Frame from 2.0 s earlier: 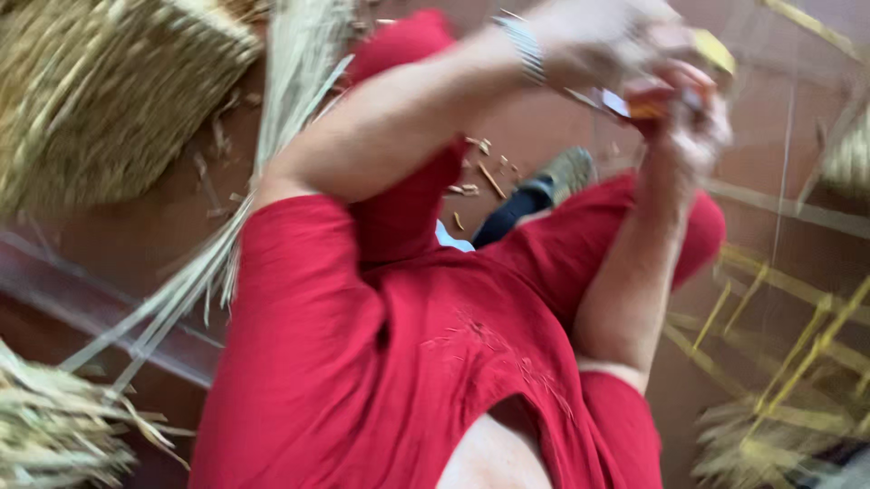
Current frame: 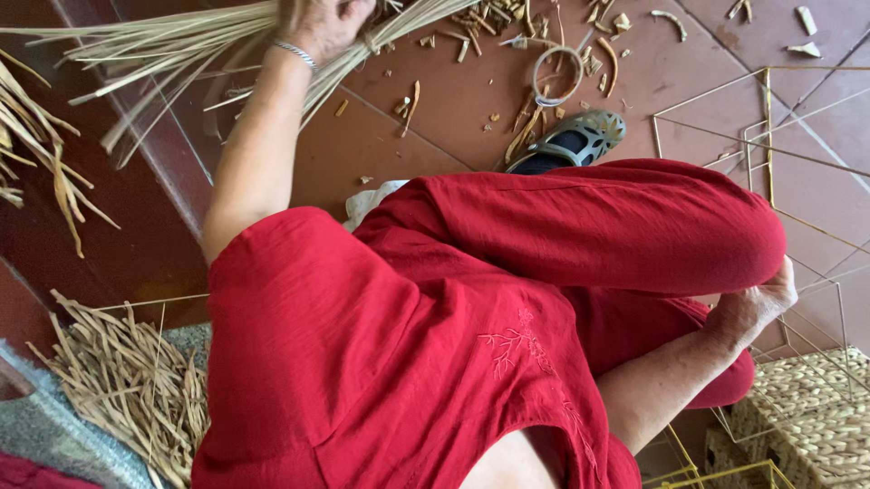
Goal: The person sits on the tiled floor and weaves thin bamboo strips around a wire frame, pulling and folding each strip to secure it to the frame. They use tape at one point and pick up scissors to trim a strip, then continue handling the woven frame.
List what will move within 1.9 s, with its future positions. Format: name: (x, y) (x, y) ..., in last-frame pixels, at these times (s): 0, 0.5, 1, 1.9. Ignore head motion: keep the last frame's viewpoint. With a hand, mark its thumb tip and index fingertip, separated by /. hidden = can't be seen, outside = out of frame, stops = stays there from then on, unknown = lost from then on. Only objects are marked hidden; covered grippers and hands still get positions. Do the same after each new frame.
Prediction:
tied bundle of bamboo strips: hidden (180, 4) outside (713, 189)
right hand: (741, 243)/(755, 239) (724, 233)/(731, 225) (724, 215)/(731, 206) (739, 232)/(725, 232)

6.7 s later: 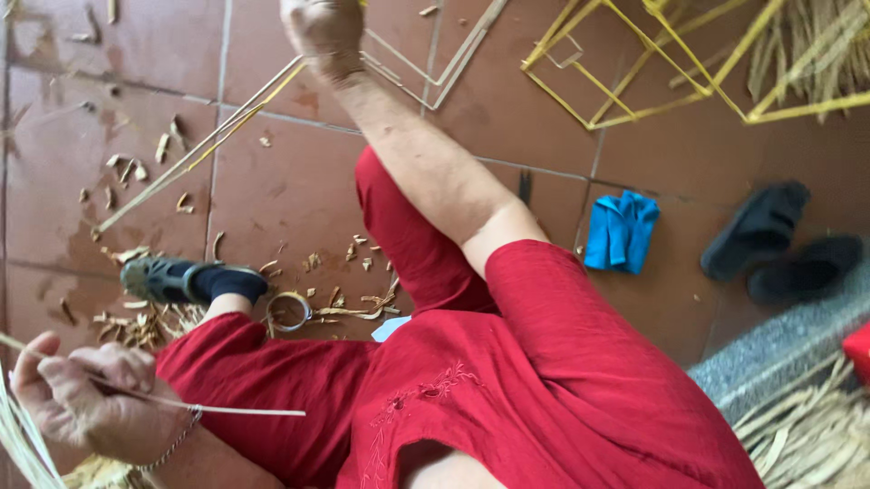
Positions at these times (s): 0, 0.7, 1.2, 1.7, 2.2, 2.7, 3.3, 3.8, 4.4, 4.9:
single thin bamboo strip: (116, 387) (72, 363) (72, 334) (170, 294) (169, 283) (193, 312) (233, 255) (198, 264) (201, 282) (191, 288)
wire frame with yellow-taped rim: (265, 92) (233, 67) (239, 96) (246, 130) (254, 166) (221, 178) stops
pale wire box frame: (428, 54) (428, 54) (428, 54) (428, 54) (428, 54) (428, 54) (428, 54) outside (22, 226) outside
left hand: (44, 370)/(58, 355) (75, 358)/(76, 355) (25, 308)/(57, 288) (108, 260)/(124, 233) (69, 275)/(84, 220) (191, 281)/(184, 267) (280, 256)/(274, 252) (201, 253)/(205, 240) (201, 268)/(202, 259) (198, 272)/(195, 264)
right hand: outside/(296, 6) outside unknown

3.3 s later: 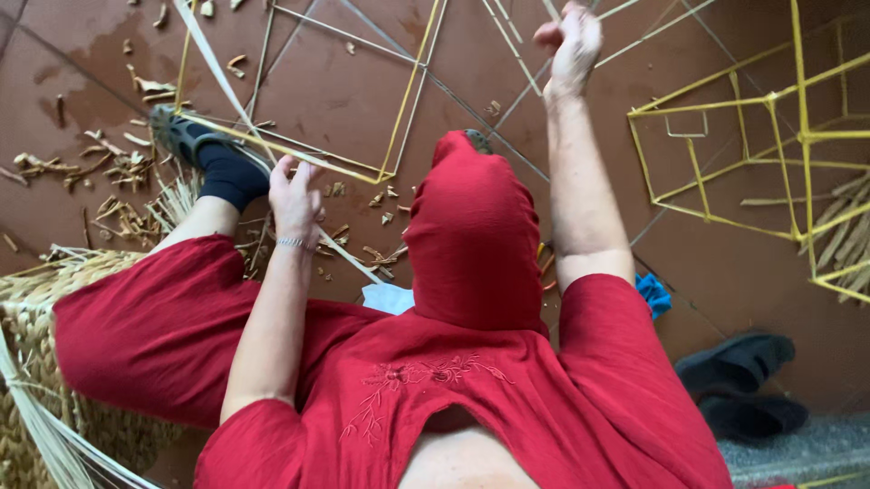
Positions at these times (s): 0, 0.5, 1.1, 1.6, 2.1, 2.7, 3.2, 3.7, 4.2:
single thin bamboo strip: (258, 140) (220, 131) (214, 150) (202, 151) (207, 160) (236, 159) (219, 164) (244, 154) (241, 117)
wire frame with yellow-taped rim: (313, 75) (313, 75) (313, 75) (313, 75) (313, 75) (307, 53) (289, 23) outside hidden
pale wire box frame: (585, 34) outside (248, 31) (141, 28) (215, 32) (256, 34) (282, 29) outside hidden
left hand: (304, 165)/(299, 158) (228, 121)/(236, 110) (221, 136)/(225, 127) (217, 139)/(217, 129) (228, 150)/(224, 142) (245, 146)/(248, 139) (250, 160)/(244, 148) (274, 165)/(271, 154) (252, 135)/(264, 129)

